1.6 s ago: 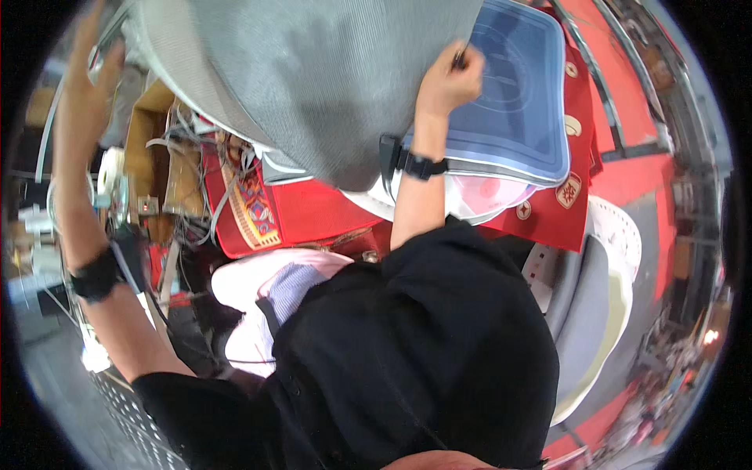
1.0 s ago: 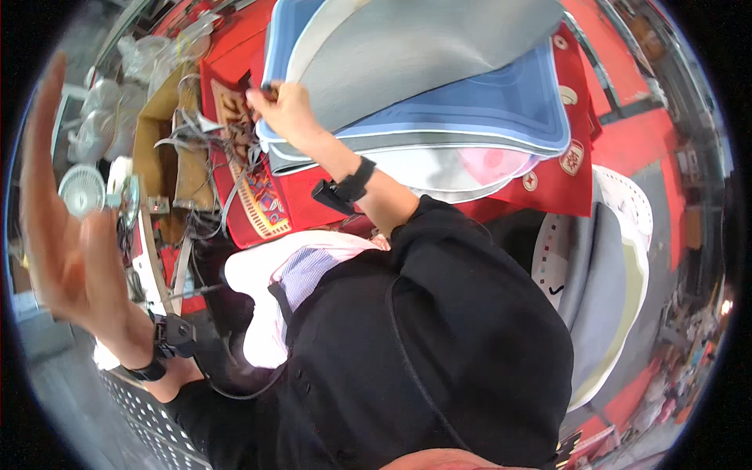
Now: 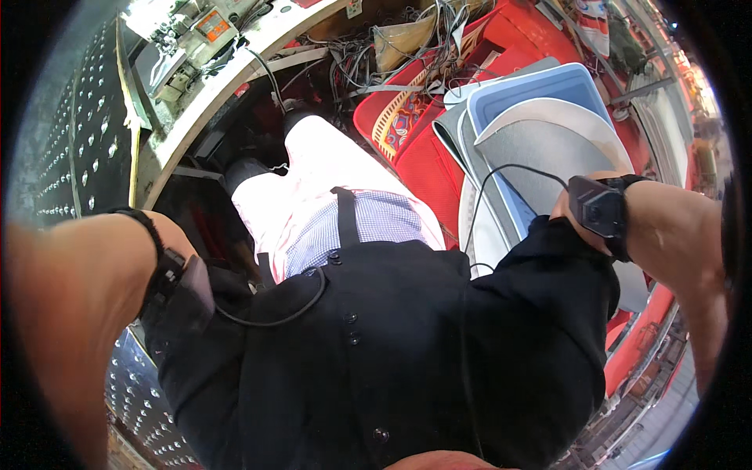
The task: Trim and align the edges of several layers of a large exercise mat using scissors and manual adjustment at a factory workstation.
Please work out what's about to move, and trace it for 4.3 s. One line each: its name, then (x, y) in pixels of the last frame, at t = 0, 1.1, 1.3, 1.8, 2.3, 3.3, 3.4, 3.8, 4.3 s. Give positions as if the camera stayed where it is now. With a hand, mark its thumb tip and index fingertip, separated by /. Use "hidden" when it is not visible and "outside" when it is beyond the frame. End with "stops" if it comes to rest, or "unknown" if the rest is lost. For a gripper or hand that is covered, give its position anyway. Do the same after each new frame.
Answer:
small black thread snips: hidden hidden hidden (229, 430) (192, 446) hidden hidden hidden (495, 440)

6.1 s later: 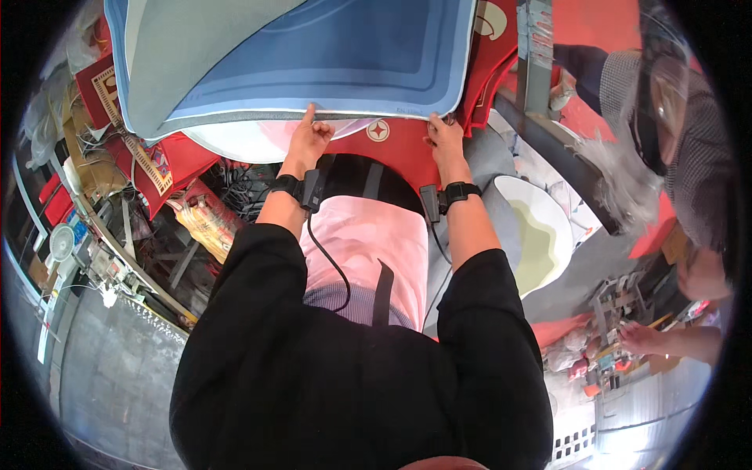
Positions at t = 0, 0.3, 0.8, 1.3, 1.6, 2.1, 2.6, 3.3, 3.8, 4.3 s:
blue rectangular mat: (329, 47) (326, 47) (299, 46) (287, 57) (288, 59) (291, 61) (294, 60) (285, 60) (294, 64) (260, 38)
small black thread snips: (447, 120) (450, 129) (455, 127) (459, 126) (461, 126) (462, 126) (466, 124) (467, 128) (483, 131) (500, 134)
left hand: (312, 104)/(316, 115) (307, 106)/(315, 115) (382, 114)/(399, 113) (396, 113)/(406, 111) (396, 111)/(406, 109) (399, 116)/(404, 117) (398, 107)/(402, 114) (404, 101)/(408, 108) (404, 103)/(408, 109) (372, 46)/(394, 55)
right hand: (431, 114)/(435, 115) (430, 122)/(434, 124) (428, 116)/(431, 120) (434, 113)/(434, 122) (437, 114)/(437, 124) (436, 116)/(438, 123) (441, 115)/(442, 119) (401, 136)/(416, 138) (420, 133)/(429, 124) (478, 113)/(462, 108)

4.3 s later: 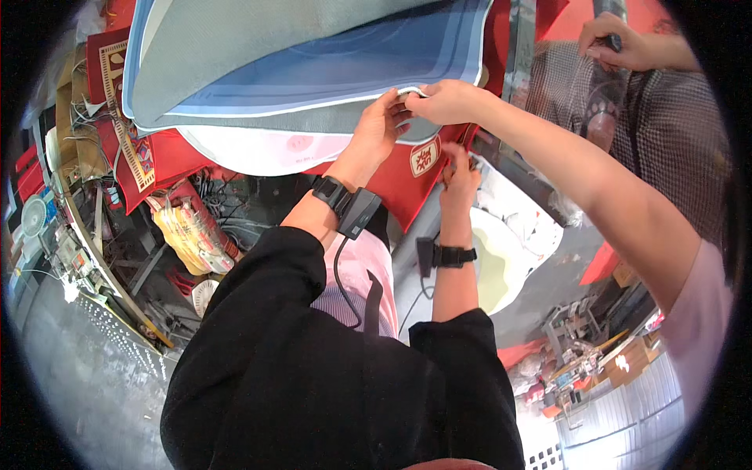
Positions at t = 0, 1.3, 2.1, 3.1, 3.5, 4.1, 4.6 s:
blue rectangular mat: (347, 65) outside stops
small black thread snips: (472, 164) (442, 191) (433, 191) (367, 117) (302, 48) (321, 75) (328, 54)
left hand: (390, 89)/(404, 98) (257, 127)/(279, 131) (241, 114)/(267, 113) (246, 70)/(232, 69) (226, 78)/(185, 64) (275, 135)/(248, 114) (268, 134)/(243, 116)
right hand: (458, 148)/(446, 144) (424, 183)/(416, 180) (416, 193)/(427, 190) (349, 123)/(356, 118) (290, 56)/(289, 42) (305, 76)/(309, 67) (308, 49)/(311, 44)

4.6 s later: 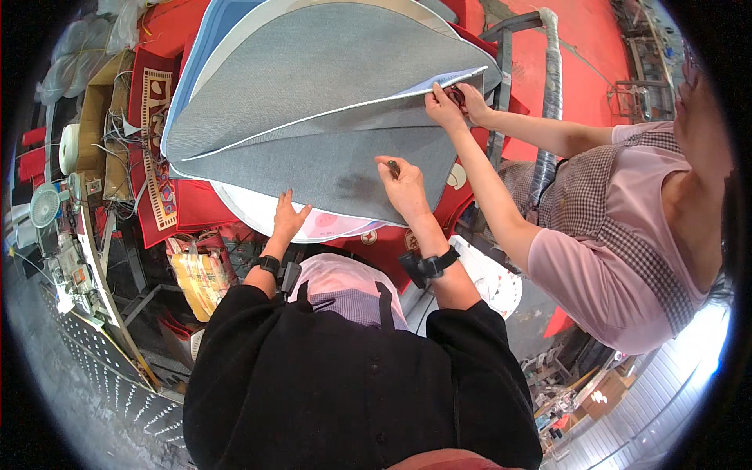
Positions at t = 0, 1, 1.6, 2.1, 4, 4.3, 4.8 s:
small black thread snips: (392, 169) (454, 79) (433, 141) (414, 173) (472, 219) hidden hidden
left hand: (310, 207)/(289, 188) (300, 220)/(281, 205) (303, 221)/(285, 205) (296, 214)/(279, 200) (316, 220)/(305, 209) (314, 216)/(305, 205) (310, 230)/(301, 222)
right hand: (383, 164)/(381, 159) (431, 89)/(443, 91) (423, 131)/(438, 116) (403, 168)/(405, 170) (445, 207)/(442, 201) (593, 462)/(591, 442) (610, 425)/(597, 416)

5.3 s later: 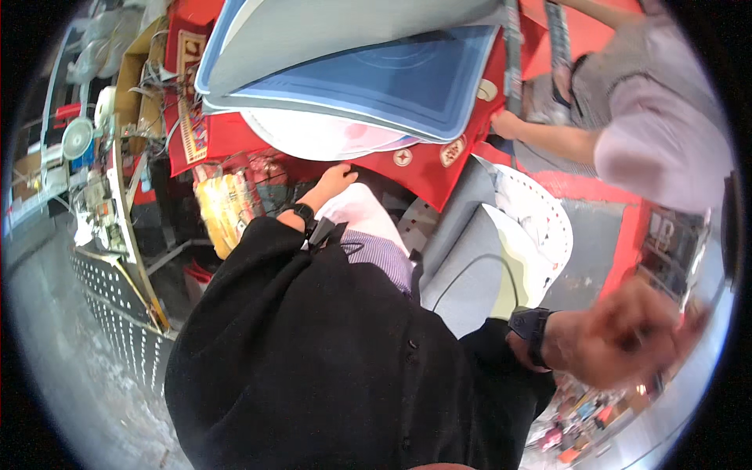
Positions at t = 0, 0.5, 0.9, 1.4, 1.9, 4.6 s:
blue rectangular mat: (382, 76) (382, 76) (382, 76) (382, 76) (397, 67) outside
small black thread snips: hidden (491, 267) (455, 202) (448, 190) hidden hidden
left hand: (357, 176)/(351, 170) (364, 155)/(353, 145) (342, 122)/(335, 106) (333, 121)/(335, 107) (307, 106)/(298, 99) outside
right hand: (655, 337)/(663, 302) (485, 251)/(483, 246) (448, 192)/(447, 192) (438, 179)/(432, 187) (420, 133)/(417, 138) (76, 397)/(71, 380)

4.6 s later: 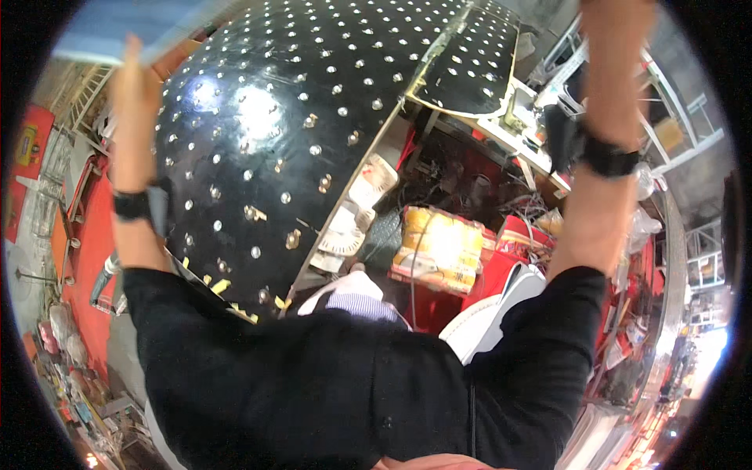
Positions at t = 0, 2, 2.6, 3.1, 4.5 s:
blue rectangular mat: (129, 23) (444, 74) (492, 120) (494, 122) (446, 135)
large black scissors: hidden (568, 166) (566, 157) (547, 192) (491, 174)
left hand: (150, 35)/(152, 32) (422, 138)/(426, 141) (443, 136)/(444, 139) (448, 132)/(452, 134) (450, 180)/(450, 175)
right hand: outside/(574, 9) (549, 173)/(555, 169) (566, 161)/(571, 163) (548, 176)/(543, 179) (482, 172)/(478, 182)

